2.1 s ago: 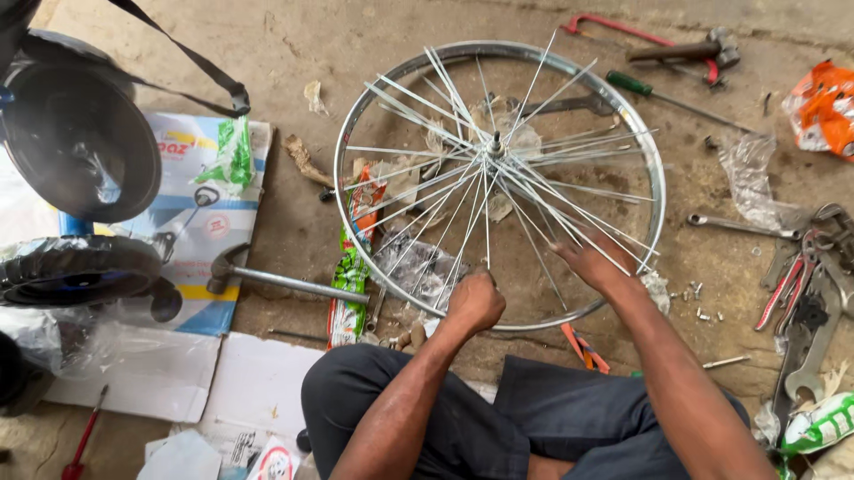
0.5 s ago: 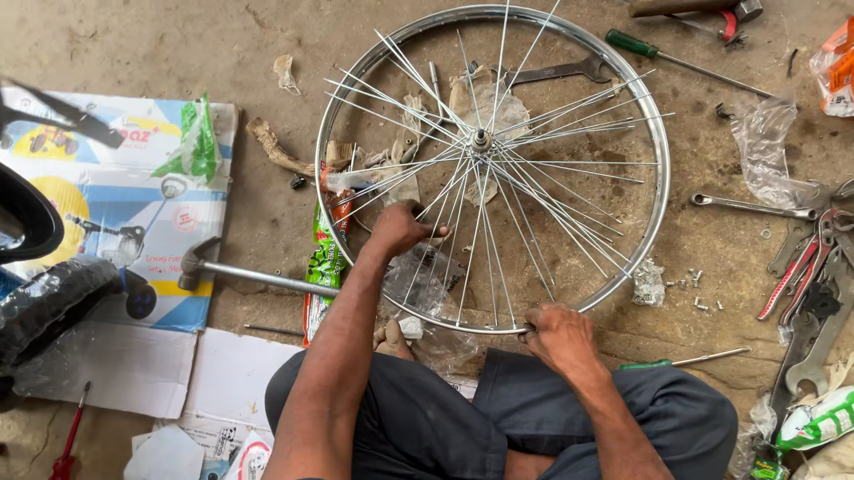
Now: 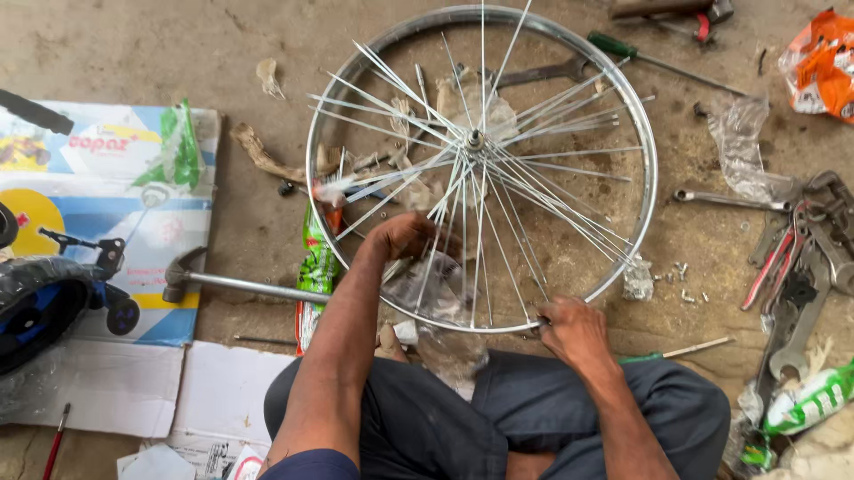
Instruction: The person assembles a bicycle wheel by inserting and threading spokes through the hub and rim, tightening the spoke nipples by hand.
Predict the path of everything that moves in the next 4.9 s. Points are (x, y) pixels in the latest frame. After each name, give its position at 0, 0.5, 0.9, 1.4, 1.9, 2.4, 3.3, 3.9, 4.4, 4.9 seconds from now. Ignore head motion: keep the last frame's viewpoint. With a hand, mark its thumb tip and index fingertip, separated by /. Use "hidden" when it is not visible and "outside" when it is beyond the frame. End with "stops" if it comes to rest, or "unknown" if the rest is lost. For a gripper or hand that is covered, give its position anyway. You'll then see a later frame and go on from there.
silver spoked bicycle wheel: (479, 155) (462, 159) (467, 151) (420, 186) (405, 183) (407, 183) (404, 178) (406, 187) (400, 193) (402, 185)
left hand: (439, 230)/(458, 234) (437, 188)/(458, 199) (428, 182)/(448, 217) (371, 232)/(360, 246) (454, 258)/(457, 251) (444, 229)/(447, 232) (433, 227)/(424, 220) (453, 226)/(454, 218) (456, 244)/(459, 238) (461, 243)/(466, 243)
right hand: (543, 323)/(540, 310) (539, 324)/(540, 315) (546, 322)/(543, 308) (511, 344)/(514, 335) (466, 353)/(470, 347) (469, 270)/(472, 266) (454, 165)/(459, 161) (507, 286)/(511, 302) (540, 255)/(541, 246) (567, 302)/(563, 293)

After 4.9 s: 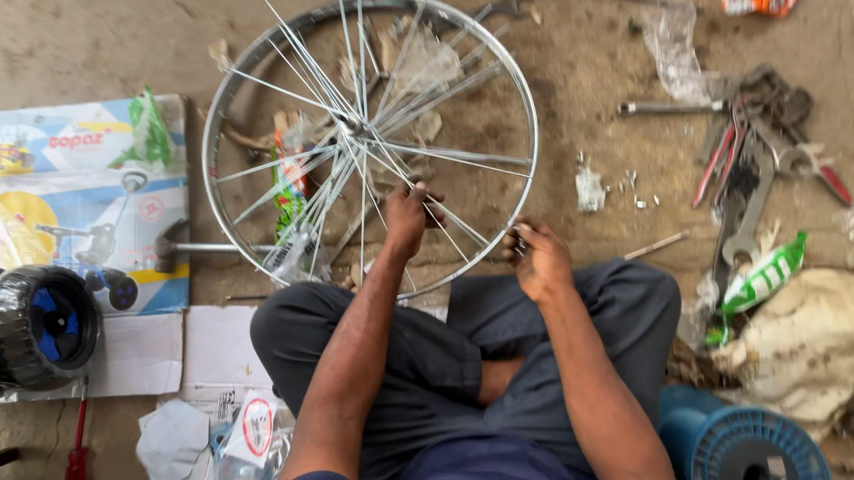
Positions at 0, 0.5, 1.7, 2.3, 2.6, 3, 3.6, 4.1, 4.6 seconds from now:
left hand: (423, 186)/(430, 187) (464, 238)/(463, 248) (468, 239)/(463, 240) (461, 240)/(458, 244) (461, 249)/(455, 244) (470, 249)/(459, 255) (464, 250)/(456, 253) stops
right hand: (526, 229)/(522, 222) (513, 237)/(514, 233) (476, 266)/(483, 264) (467, 264)/(475, 263) (465, 264)/(470, 259) (471, 268)/(472, 261) stops

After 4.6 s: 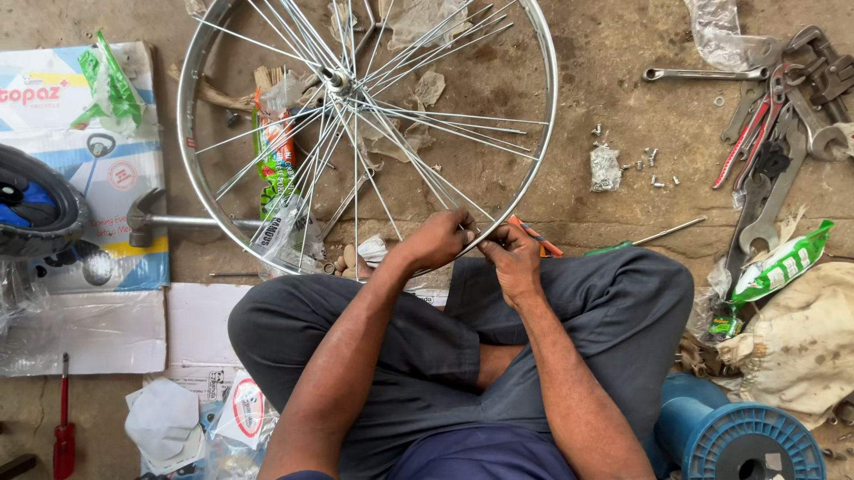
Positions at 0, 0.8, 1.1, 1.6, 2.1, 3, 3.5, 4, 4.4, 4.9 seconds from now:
left hand: (470, 230)/(465, 228) (477, 227)/(467, 228) (476, 227)/(468, 227) (473, 228)/(470, 231) (404, 249)/(401, 248) (452, 219)/(451, 226) (461, 219)/(451, 221) (457, 220)/(450, 221) (454, 223)/(450, 220) (452, 227)/(441, 216)
right hand: (483, 242)/(483, 239) (482, 243)/(484, 237) (484, 241)/(484, 239) (489, 239)/(490, 237) (536, 222)/(533, 215) (491, 243)/(486, 241) (478, 248)/(483, 243) (471, 252)/(477, 244) (467, 250)/(477, 246) (465, 245)/(471, 238)

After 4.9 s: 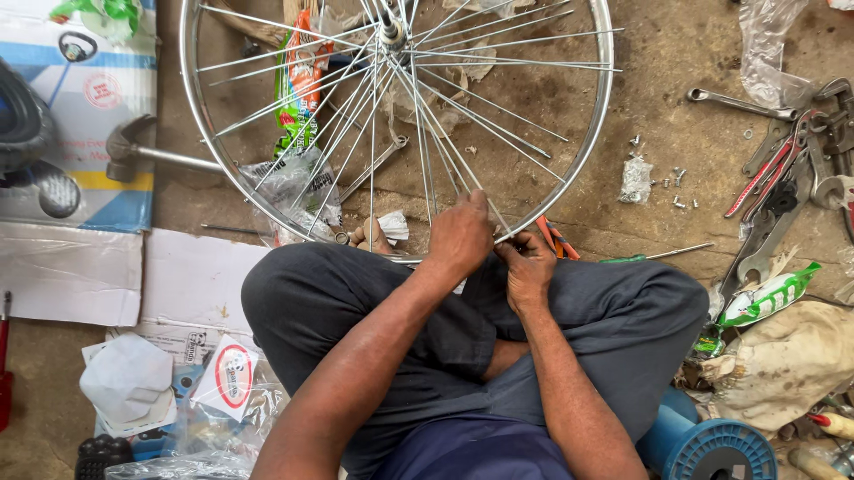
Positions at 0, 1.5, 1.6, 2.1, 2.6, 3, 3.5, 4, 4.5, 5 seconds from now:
silver spoked bicycle wheel: (395, 48) (411, 48) (408, 47) (409, 46) (403, 50) (406, 44) (409, 40) (384, 32) (382, 39) (389, 33)
left hand: (488, 223)/(476, 208) (498, 221)/(488, 222) (497, 223)/(488, 226) (494, 208)/(485, 211) (501, 225)/(487, 231) (503, 219)/(492, 223) (479, 191)/(466, 184) (491, 177)/(489, 193) (497, 187)/(493, 203) (502, 192)/(493, 209)
right hand: (496, 244)/(503, 238) (499, 245)/(506, 237) (499, 243)/(505, 236) (504, 239)/(508, 233) (495, 241)/(502, 235) (506, 238)/(511, 232) (507, 237)/(510, 228) (519, 221)/(513, 213) (514, 211)/(516, 202) (522, 208)/(506, 203)

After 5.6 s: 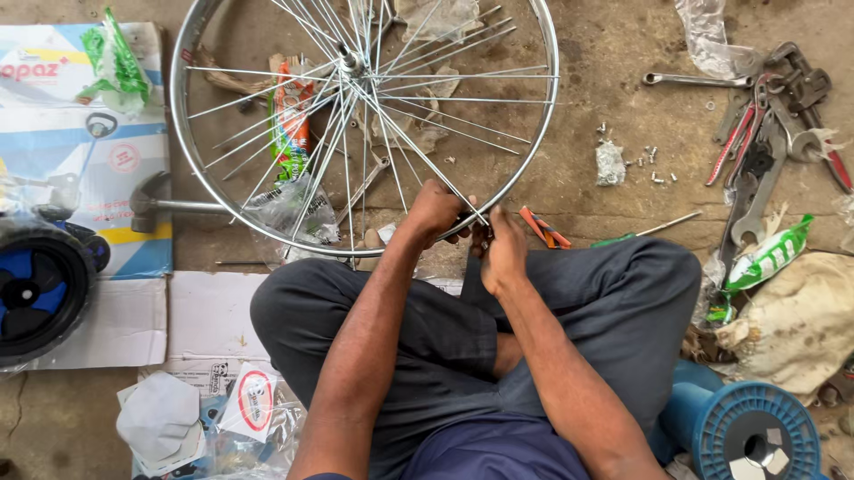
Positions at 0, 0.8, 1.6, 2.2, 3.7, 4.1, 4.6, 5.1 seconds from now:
silver spoked bicycle wheel: (359, 71) (361, 73) (381, 70) (370, 73) (383, 83) (385, 82) (398, 88) (385, 96)
left hand: (475, 196)/(472, 213) (471, 201)/(469, 216) (423, 216)/(419, 219) (407, 164)/(389, 158) (405, 159)/(399, 158) (446, 163)/(448, 174) (471, 229)/(467, 239) (481, 223)/(477, 232)
right hand: (492, 211)/(485, 206) (481, 224)/(484, 204) (466, 228)/(464, 243) (451, 203)/(449, 202) (462, 177)/(471, 185) (456, 215)/(469, 215) (538, 218)/(532, 211) (517, 251)/(513, 244)

